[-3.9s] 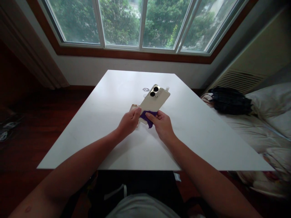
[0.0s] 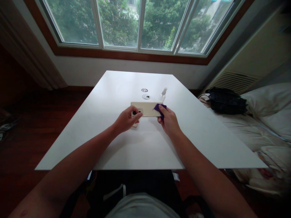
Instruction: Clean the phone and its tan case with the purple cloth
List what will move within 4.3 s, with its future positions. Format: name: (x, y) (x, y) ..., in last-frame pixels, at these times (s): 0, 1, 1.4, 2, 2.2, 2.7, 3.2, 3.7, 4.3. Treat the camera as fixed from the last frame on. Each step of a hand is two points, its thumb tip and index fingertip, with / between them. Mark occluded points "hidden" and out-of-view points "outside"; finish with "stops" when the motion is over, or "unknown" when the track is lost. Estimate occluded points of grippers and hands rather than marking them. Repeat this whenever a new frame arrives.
gold phone with black screen: (147, 110) (145, 109) (147, 108) (145, 116) (143, 114) (141, 112) (142, 110) (141, 111) (139, 112)
purple cloth: (160, 110) (157, 111) (159, 110) (152, 112) (151, 116) (141, 120) (141, 121) (141, 121) (139, 124)
left hand: (142, 114)/(139, 115) (137, 108)/(129, 99) (140, 110)/(134, 104) (142, 109)/(143, 117) (140, 108)/(141, 116) (136, 107)/(137, 116) (136, 107)/(137, 115) (135, 106)/(137, 115) (134, 106)/(135, 114)
right hand: (159, 105)/(158, 109) (157, 106)/(155, 108) (158, 106)/(156, 106) (151, 108)/(147, 113) (153, 107)/(145, 115) (141, 119)/(139, 119) (140, 120)/(138, 118) (140, 122)/(138, 115) (138, 127)/(136, 119)

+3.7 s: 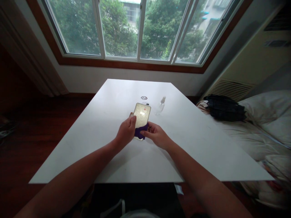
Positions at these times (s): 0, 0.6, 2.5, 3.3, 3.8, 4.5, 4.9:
gold phone with black screen: (141, 121) (139, 121) (138, 120) (138, 122) (136, 123) stops
left hand: (135, 116)/(137, 125) (134, 116)/(135, 124) (133, 114)/(135, 122) (135, 121)/(135, 114) (134, 122)/(138, 118) (133, 121)/(136, 121) (134, 121)/(135, 120)
right hand: (141, 132)/(139, 125) (138, 138)/(137, 129) (140, 133)/(138, 126) (142, 125)/(141, 128) stops

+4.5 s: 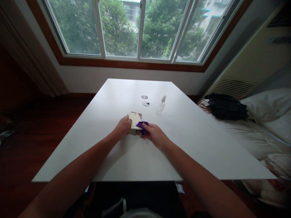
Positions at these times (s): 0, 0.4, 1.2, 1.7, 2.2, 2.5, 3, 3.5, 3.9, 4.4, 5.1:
gold phone with black screen: (135, 122) (135, 121) (136, 118) (139, 115) (140, 114) (140, 112) (138, 117) (138, 115) stops
purple cloth: (143, 127) (143, 126) (142, 130) (146, 124) (145, 124) (148, 122) (153, 118) (158, 117) (151, 122) stops
left hand: (133, 120)/(136, 120) (135, 119)/(136, 118) (145, 127)/(141, 115) (145, 126)/(139, 120) (143, 124)/(131, 105) (139, 116)/(134, 110) (137, 115)/(137, 120) (135, 112)/(134, 117) (133, 111)/(133, 115) stops
right hand: (141, 124)/(139, 127) (142, 123)/(139, 125) (140, 127)/(139, 128) (144, 123)/(142, 120) (142, 126)/(143, 113) (146, 123)/(148, 113) (152, 117)/(151, 114) (158, 114)/(154, 113) (150, 120)/(148, 119) stops

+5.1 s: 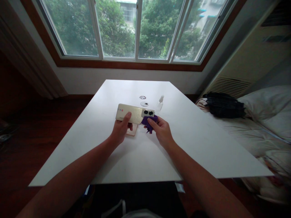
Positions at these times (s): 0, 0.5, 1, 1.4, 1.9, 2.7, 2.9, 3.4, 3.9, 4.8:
left hand: (131, 113)/(132, 116) (131, 113)/(132, 116) (132, 113)/(132, 118) (132, 113)/(133, 117) (136, 118)/(135, 124) (131, 113)/(131, 118) (132, 114)/(132, 119) (138, 119)/(136, 125) (138, 121)/(135, 128) (132, 113)/(133, 115)
right hand: (148, 119)/(147, 119) (148, 119)/(147, 119) (148, 119)/(148, 119) (148, 119)/(148, 120) (145, 120)/(146, 125) (147, 121)/(146, 120) (145, 122)/(146, 121) (146, 120)/(146, 123) (153, 114)/(147, 124) (151, 119)/(147, 121)

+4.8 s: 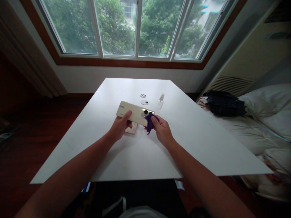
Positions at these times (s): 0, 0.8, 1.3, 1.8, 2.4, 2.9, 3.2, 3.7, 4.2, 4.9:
gold phone with black screen: (135, 114) (136, 113) (140, 117) (142, 123) (142, 120) (146, 118) (147, 122) (138, 118) (137, 114) (132, 119)
purple cloth: (151, 122) (150, 121) (156, 119) (157, 117) (154, 118) (146, 124) (153, 120) (142, 130) stops
left hand: (132, 111)/(133, 113) (133, 111)/(133, 115) (130, 109)/(131, 107) (139, 118)/(138, 124) (137, 115)/(138, 121) (138, 116)/(141, 121) (146, 125)/(144, 130) (133, 114)/(134, 124) (135, 112)/(136, 122) (132, 113)/(137, 116)
right hand: (151, 117)/(147, 119) (150, 116)/(148, 118) (155, 113)/(154, 114) (156, 111)/(154, 117) (153, 114)/(154, 119) (143, 121)/(144, 123) (151, 114)/(148, 120) (138, 128)/(138, 132) (141, 126)/(141, 132) (143, 127)/(142, 131)

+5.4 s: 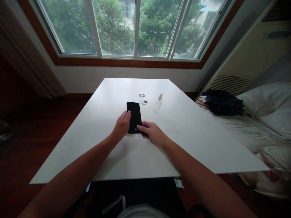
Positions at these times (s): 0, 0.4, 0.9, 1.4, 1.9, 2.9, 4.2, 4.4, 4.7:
gold phone with black screen: (134, 117) (154, 103) (145, 125) (142, 131) (142, 130) (137, 114) (131, 117) stops
tan phone case: (130, 121) (132, 123) (140, 134) (141, 133) (141, 131) (137, 115) (131, 118) stops
purple cloth: (145, 130) (162, 118) (161, 125) (155, 126) (155, 127) (149, 125) (140, 130) (141, 132) (144, 128)
left hand: (130, 111)/(133, 115) (137, 132)/(130, 117) (131, 135)/(128, 112) (133, 135)/(134, 117) (134, 130)/(134, 110) (140, 126)/(139, 123) (138, 123)/(138, 121) (139, 126)/(139, 126) (136, 122)/(134, 117)
right hand: (138, 125)/(138, 128) (157, 111)/(155, 110) (153, 122)/(152, 123) (148, 129)/(148, 128) (146, 129)/(148, 131) (140, 123)/(141, 122) (140, 127)/(138, 117) (139, 130)/(139, 120) (143, 126)/(142, 125)

